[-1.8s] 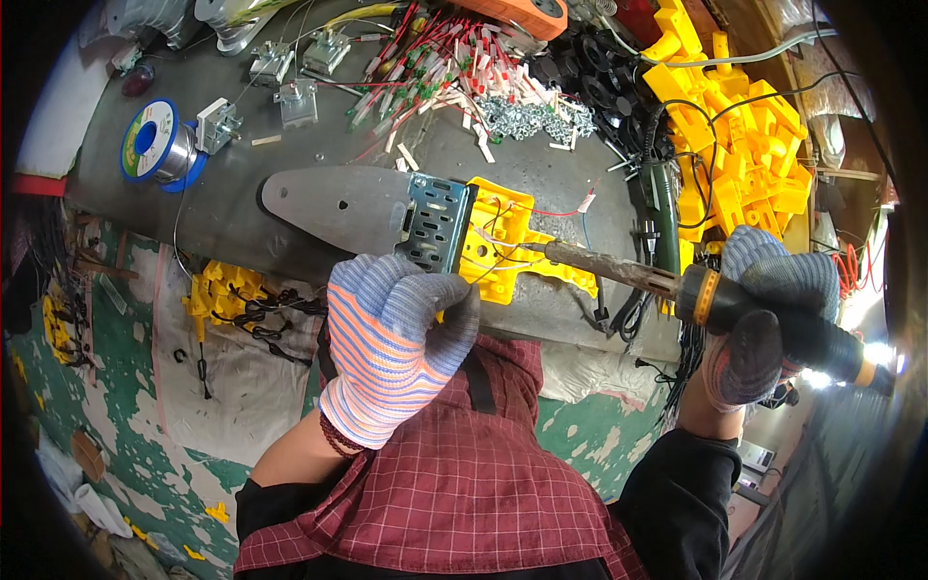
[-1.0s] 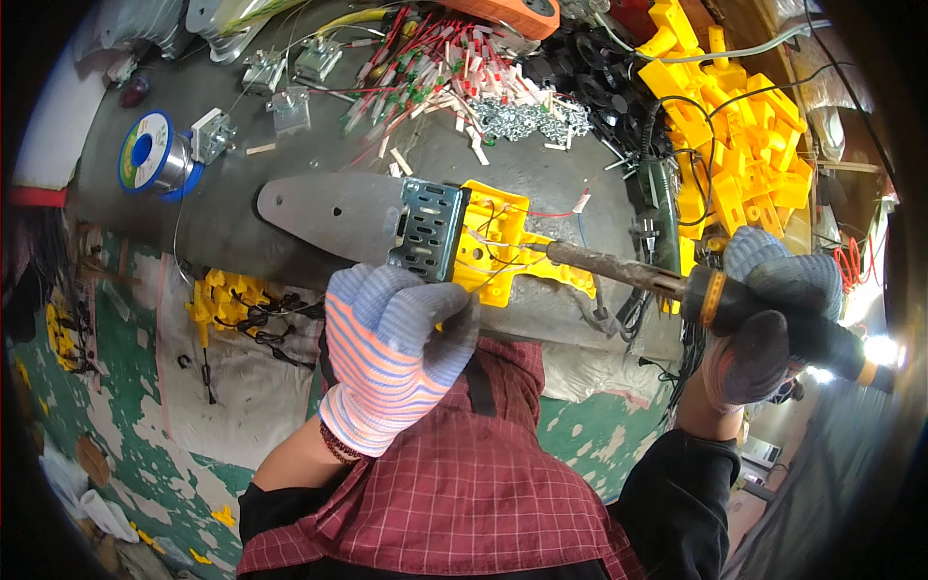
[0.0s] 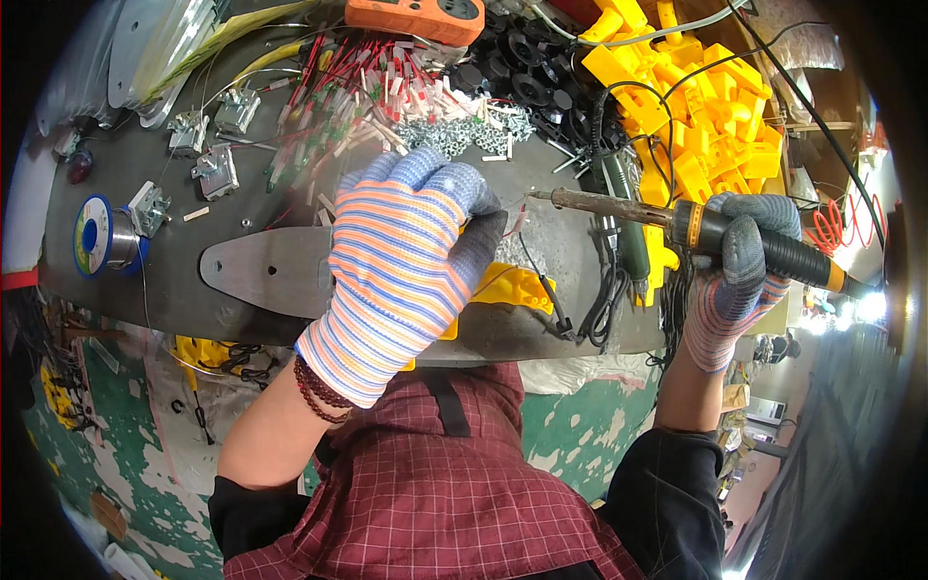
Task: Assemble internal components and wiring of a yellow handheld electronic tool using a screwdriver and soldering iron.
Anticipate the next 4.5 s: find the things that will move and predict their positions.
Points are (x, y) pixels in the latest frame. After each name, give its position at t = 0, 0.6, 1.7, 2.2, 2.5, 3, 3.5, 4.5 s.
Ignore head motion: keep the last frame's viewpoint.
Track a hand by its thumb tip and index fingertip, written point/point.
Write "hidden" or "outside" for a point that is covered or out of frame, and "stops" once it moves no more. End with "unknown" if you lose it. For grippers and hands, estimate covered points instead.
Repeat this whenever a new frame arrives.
soldering iron with black and orange handle: (693, 226) (689, 221) (706, 230) (653, 323) (631, 328) stops
strand of solder wire: (515, 215) (516, 208) (449, 209) (460, 312) (459, 309) (460, 305) (460, 306) (459, 313)
left hand: (480, 224)/(475, 209) (484, 215)/(481, 199) (429, 255)/(407, 252) (443, 362)/(440, 354) (437, 347)/(436, 348) (437, 340)/(437, 335) (441, 352)/(440, 331) (442, 351)/(443, 340)
right hand: (726, 228)/(741, 207) (724, 221)/(737, 202) (737, 221)/(747, 207) (686, 337)/(704, 294) (645, 338)/(671, 303) (630, 346)/(685, 297) (634, 350)/(687, 295) (646, 356)/(692, 300)

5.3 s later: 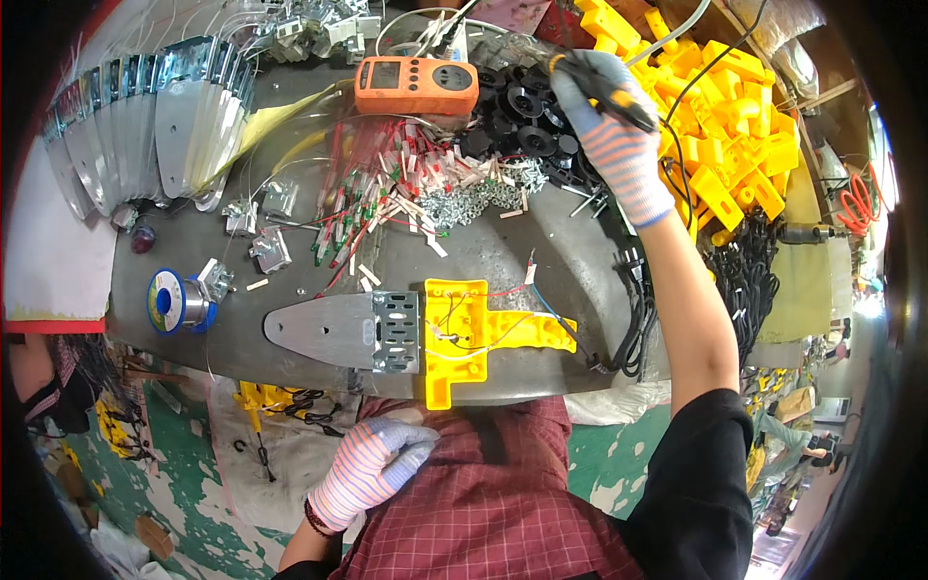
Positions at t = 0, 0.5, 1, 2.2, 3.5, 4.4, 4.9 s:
soldering iron with black and orange handle: (583, 78) (516, 105) stops
yellow tool housing with metal plate and power cord: (418, 333) (429, 316) (425, 307) (420, 306) (417, 310) (412, 317) (432, 328)
left hand: (428, 452)/(430, 437) (476, 358)/(477, 322) (457, 338)/(458, 329) (467, 336)/(468, 325) (455, 336)/(461, 326) (474, 372)/(483, 350) outside
right hand: (559, 87)/(567, 66) (567, 304)/(574, 286) (519, 329)/(513, 312) (526, 338)/(526, 321) (575, 366)/(588, 338) (575, 346)/(596, 301) (558, 309)/(563, 275)

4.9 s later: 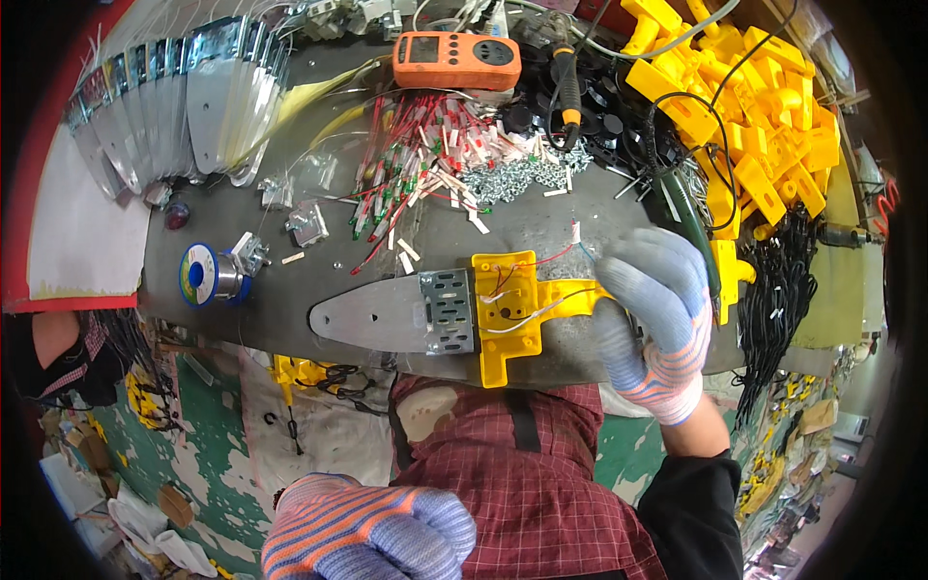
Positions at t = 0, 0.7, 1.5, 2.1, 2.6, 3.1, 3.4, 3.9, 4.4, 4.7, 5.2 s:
white and metal thermostat with thin probe: (249, 252) (249, 252) (249, 252) (246, 379) (606, 410) (592, 454) (578, 450) (634, 399) (614, 377) (595, 378) (595, 382)
left hand: outside outside (265, 347)/(256, 338) (265, 369)/(236, 309) (548, 448)/(561, 441) (434, 393)/(484, 373) (428, 398)/(455, 367) (427, 370)/(430, 333) (439, 360)/(422, 267) stops
right hand: (603, 297)/(610, 262) (652, 236)/(644, 211) (303, 245)/(296, 225) (253, 350)/(227, 321) (633, 359)/(609, 290) (577, 434)/(548, 414) (562, 446)/(546, 416) (632, 386)/(616, 376) (599, 355)/(582, 345) (581, 356)/(561, 343) (583, 359)/(563, 344)

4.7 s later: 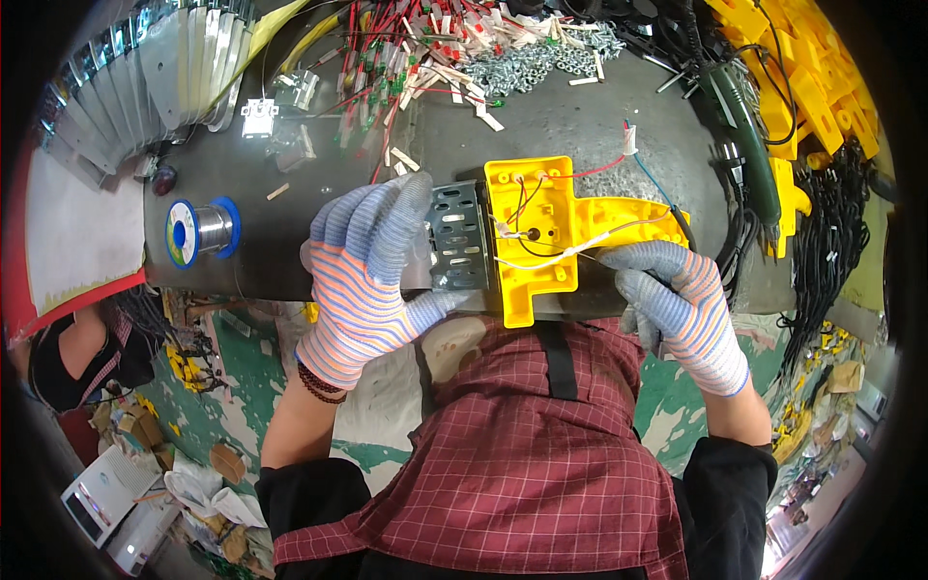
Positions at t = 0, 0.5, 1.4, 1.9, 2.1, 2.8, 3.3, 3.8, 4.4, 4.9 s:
yellow tool housing with metal plate and power cord: (486, 233) (486, 235) (488, 218) (515, 214) (515, 208) (519, 208) (525, 216) (529, 211) (525, 205) (520, 204)
white and metal thermostat with thin probe: (644, 312) (644, 317) (604, 298) (567, 327) (546, 342) (496, 376) (579, 345) (575, 295) (533, 294) (549, 244)
left hand: (462, 292)/(429, 179) (461, 293)/(428, 182) (455, 278)/(429, 160) (482, 278)/(511, 223) (480, 273)/(513, 213) (472, 256)/(489, 213) (499, 293)/(502, 213) (502, 302)/(494, 222) (506, 295)/(498, 218) (503, 293)/(502, 205)
right hand: (627, 283)/(604, 265) (630, 287)/(606, 267) (587, 264)/(565, 237) (558, 269)/(554, 227) (548, 277)/(542, 229) (479, 414)/(496, 275) (578, 364)/(569, 310) (605, 326)/(621, 266) (552, 333)/(541, 244) (543, 278)/(567, 223)

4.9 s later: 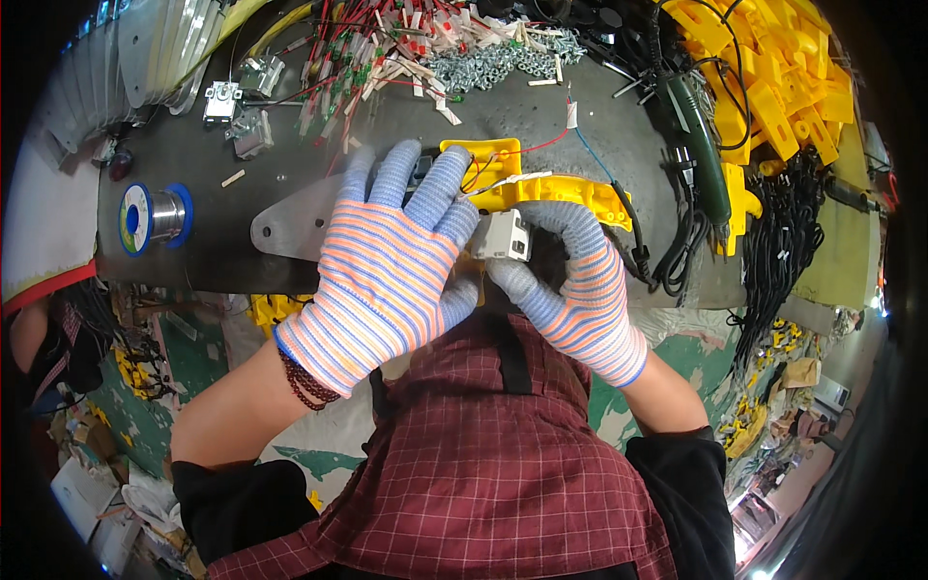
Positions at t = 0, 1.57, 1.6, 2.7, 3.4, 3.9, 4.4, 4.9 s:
yellow tool housing with metal plate and power cord: (473, 200) (473, 206) (474, 205) (462, 198) (461, 197) (457, 195) stops
white and metal thermostat with thin probe: (502, 236) (524, 249) (525, 251) (508, 249) (502, 258) (503, 258) (499, 262) (497, 252)
left hand: (453, 288)/(455, 200) (449, 281)/(457, 211) (448, 284)/(459, 215) (449, 277)/(454, 231) (447, 274)/(467, 219) (476, 294)/(476, 231) (479, 284)/(471, 239) (486, 280)/(476, 223)
right hand: (496, 271)/(520, 217) (533, 281)/(518, 222) (533, 282)/(517, 224) (506, 275)/(518, 220) (500, 288)/(511, 228) (509, 281)/(510, 228) (543, 246)/(536, 220) (542, 256)/(532, 224)

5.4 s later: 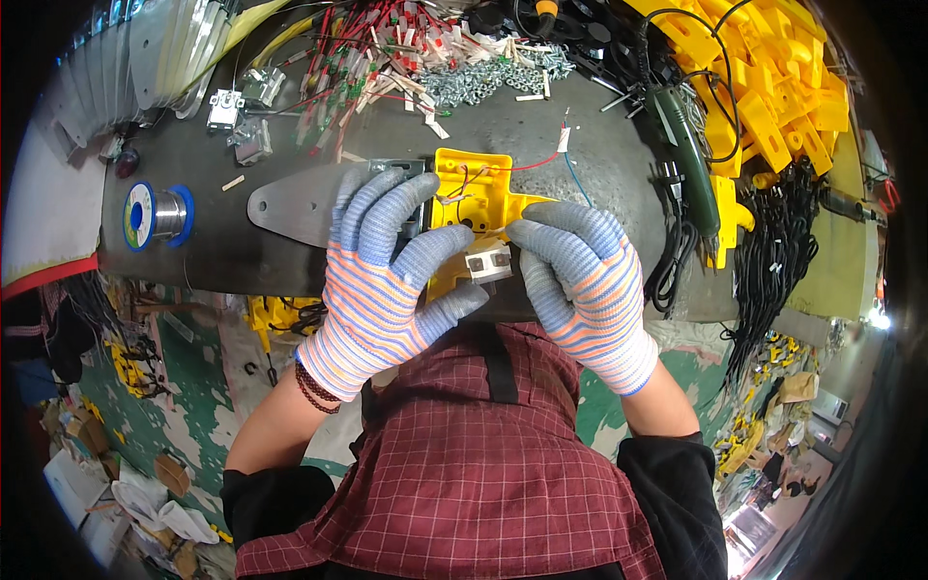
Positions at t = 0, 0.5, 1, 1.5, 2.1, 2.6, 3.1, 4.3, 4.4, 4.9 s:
soldering iron with black and orange handle: (547, 7) (547, 7) (547, 7) (547, 7) (547, 7) (547, 7) outside (651, 200) stops
strand of solder wire: hidden hidden hidden (212, 272) (357, 391) (462, 319) (390, 234) (446, 259) stops
left hand: (475, 293)/(456, 230) (451, 207)/(451, 183) (444, 223)/(445, 182) (317, 285)/(313, 266) (326, 388)/(327, 376) (461, 384)/(454, 310) (351, 259)/(347, 239) (404, 267)/(403, 244) (405, 268)/(405, 243) (413, 276)/(416, 251)
right hand: (532, 261)/(521, 230) (512, 207)/(489, 175) (506, 185)/(497, 150) (464, 402)/(437, 392) (407, 423)/(397, 379) (498, 355)/(506, 336) outside (686, 182)/(673, 162) (685, 182)/(673, 165) (686, 176)/(678, 171)

